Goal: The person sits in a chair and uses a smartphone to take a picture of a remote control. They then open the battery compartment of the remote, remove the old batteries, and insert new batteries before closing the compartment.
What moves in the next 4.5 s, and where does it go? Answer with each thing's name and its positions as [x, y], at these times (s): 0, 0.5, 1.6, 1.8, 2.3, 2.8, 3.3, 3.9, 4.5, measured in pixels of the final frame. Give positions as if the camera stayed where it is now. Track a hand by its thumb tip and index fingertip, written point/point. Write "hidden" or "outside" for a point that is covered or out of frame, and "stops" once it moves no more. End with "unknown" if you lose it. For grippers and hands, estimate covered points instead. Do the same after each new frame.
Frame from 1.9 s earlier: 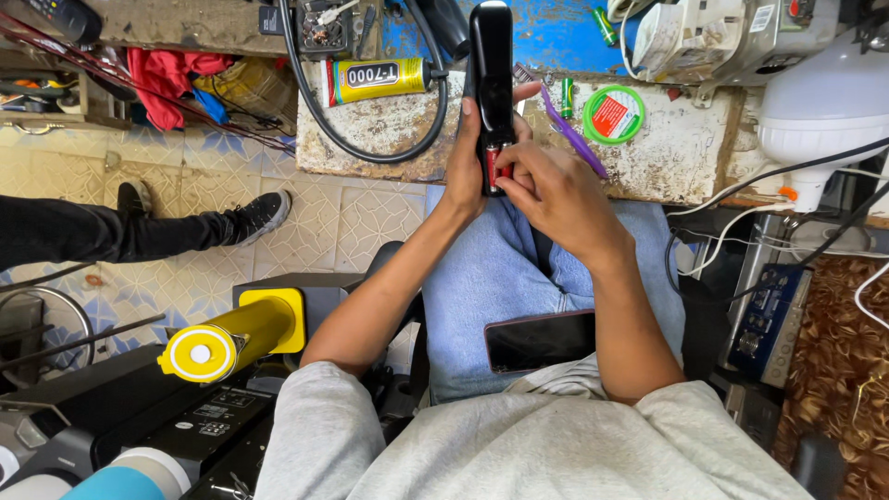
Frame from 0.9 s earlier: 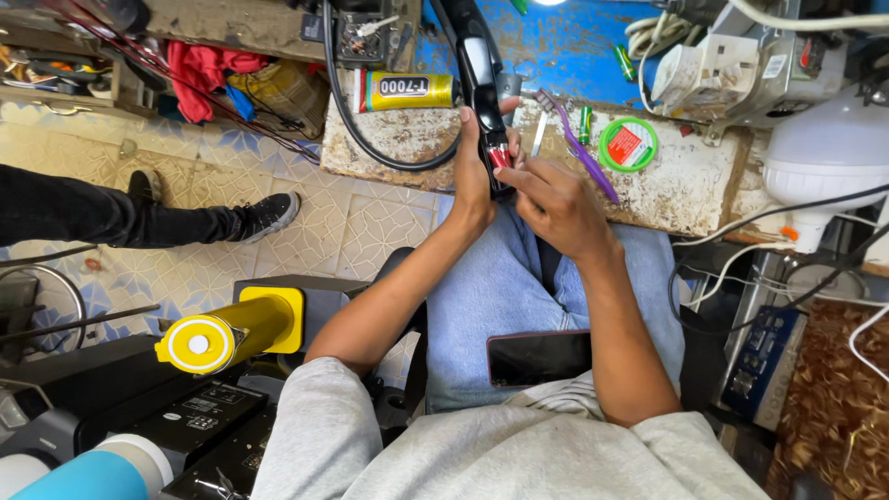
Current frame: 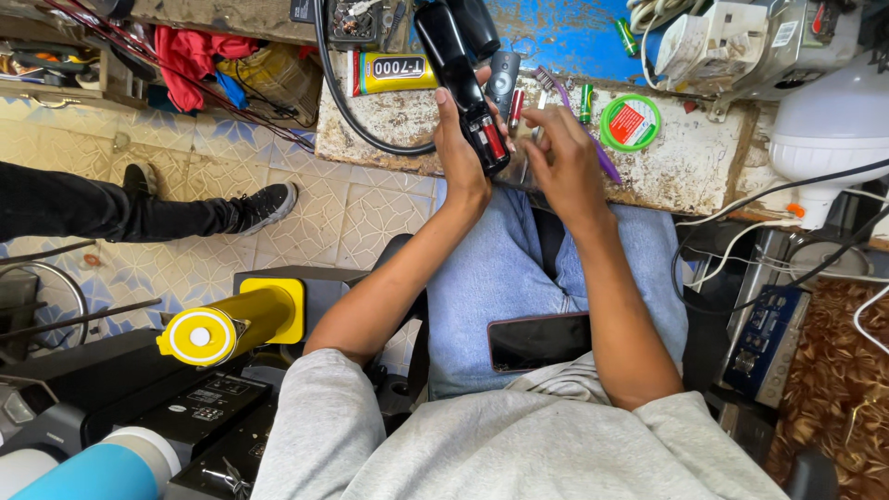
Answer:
black remote control: [461, 86] [489, 83] [481, 92] [480, 92] [467, 95] [474, 91] [494, 96] [492, 94] [536, 179]
red battery: [495, 142] [507, 151] hidden hidden [518, 129] stops
purple toothbrush: [576, 118] [576, 118] [576, 118] [576, 118] [579, 117] [575, 99] stops
small metal blade: hidden hidden hidden hidden hidden [586, 132] hidden hidden [569, 143]
left hand: [442, 101]/[488, 79] [467, 98]/[514, 88] [459, 101]/[497, 81] [460, 102]/[502, 98] [469, 96]/[473, 96] [504, 100]/[489, 95] [511, 113]/[513, 78] [513, 121]/[519, 66] [533, 145]/[564, 143]
right hand: [525, 150]/[522, 124] [520, 152]/[511, 136] [525, 137]/[533, 125] [528, 147]/[519, 127] [603, 159]/[602, 160] [604, 146]/[605, 134] [589, 159]/[586, 152] [579, 160]/[573, 150] [577, 158]/[578, 155]

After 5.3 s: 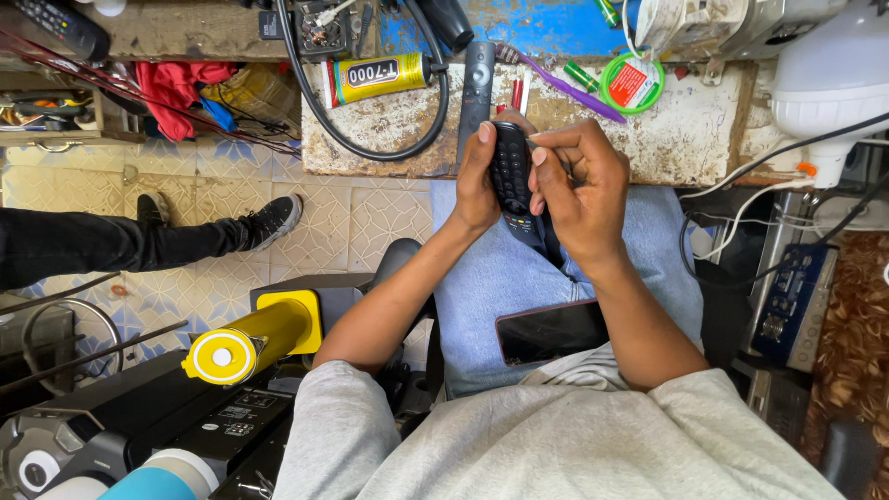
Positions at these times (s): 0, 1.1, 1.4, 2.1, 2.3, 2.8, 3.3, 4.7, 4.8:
black remote control: [514, 178] [507, 196] [510, 207] [512, 180] [512, 177] [510, 176] [506, 172] [491, 172] [490, 175]
small metal blade: [532, 143] [545, 136] [543, 151] [521, 142] [519, 139] [532, 141] [531, 137] [496, 163] [495, 164]
left hand: [489, 133]/[545, 153] [508, 128]/[544, 188] [511, 127]/[534, 199] [477, 112]/[529, 152] [474, 112]/[522, 148] [491, 119]/[522, 156] [489, 112]/[518, 148] [434, 103]/[495, 131] [435, 103]/[496, 134]
right hand: [543, 157]/[535, 149] [561, 145]/[554, 135] [559, 160]/[553, 153] [540, 151]/[539, 140] [537, 152]/[532, 143] [545, 156]/[543, 144] [551, 148]/[546, 139] [515, 175]/[507, 166] [515, 179]/[508, 172]

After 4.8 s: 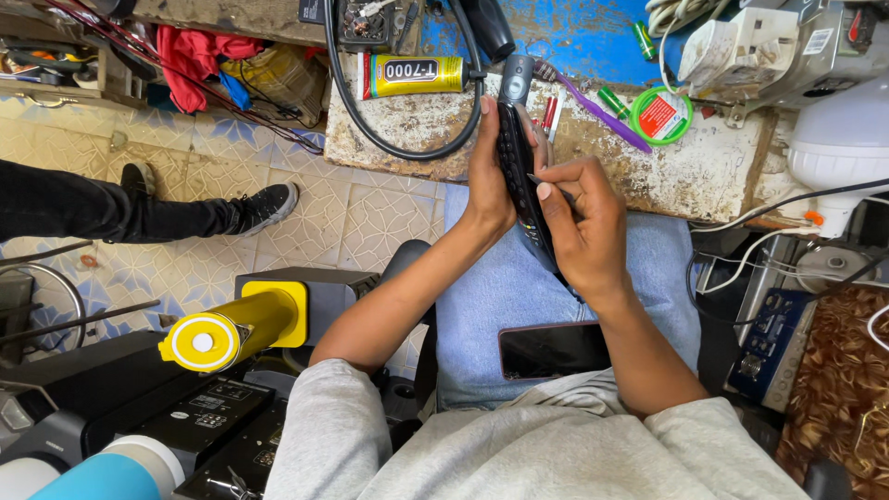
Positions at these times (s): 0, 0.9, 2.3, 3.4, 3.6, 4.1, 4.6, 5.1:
black remote control: [524, 187] [517, 170] [489, 153] [504, 126] [499, 122] [520, 127] [501, 130] [526, 136]
left hand: [480, 110]/[535, 148] [501, 105]/[530, 145] [430, 96]/[487, 119] [525, 120]/[524, 130] [531, 122]/[513, 133] [558, 131]/[537, 134] [501, 108]/[514, 103] [547, 146]/[533, 100]
right hand: [552, 194]/[545, 186] [546, 180]/[542, 171] [545, 175]/[550, 175] [540, 182]/[544, 182] [547, 182]/[543, 176] [560, 182]/[553, 169] [547, 165]/[542, 151] [600, 148]/[594, 143]

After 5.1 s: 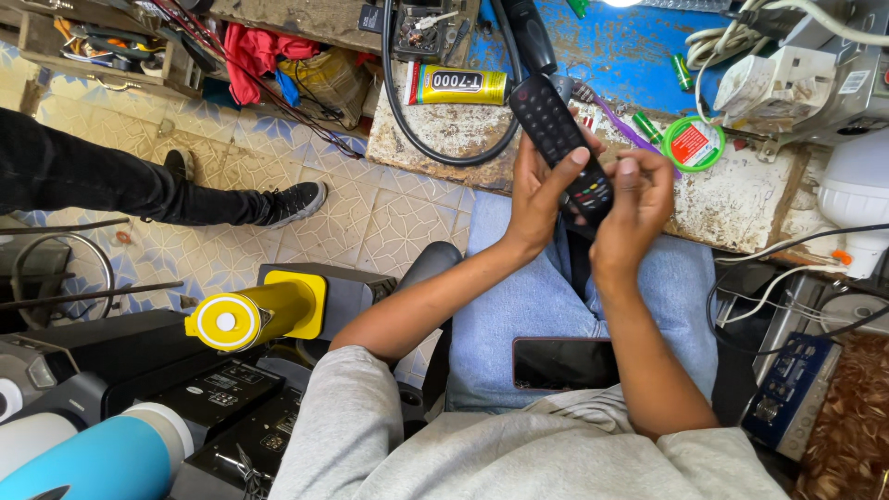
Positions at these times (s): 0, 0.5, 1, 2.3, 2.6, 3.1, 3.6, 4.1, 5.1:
black remote control: [563, 150] [644, 227] [615, 200] [608, 200] [608, 203] [603, 194] [581, 191] [578, 191] [570, 192]
left hand: [583, 161]/[573, 118] [603, 239]/[635, 221] [603, 174]/[644, 224] [600, 175]/[625, 229] [599, 176]/[623, 234] [589, 170]/[616, 225] [598, 168]/[601, 178] [580, 159]/[587, 182] [552, 152]/[569, 180]
right hand: [633, 167]/[627, 163] [732, 164]/[728, 165] [743, 178]/[731, 171] [659, 187]/[659, 177] [660, 188]/[665, 178] [654, 176]/[661, 174] [622, 188]/[620, 178] [619, 183]/[615, 174] [604, 193]/[601, 186]

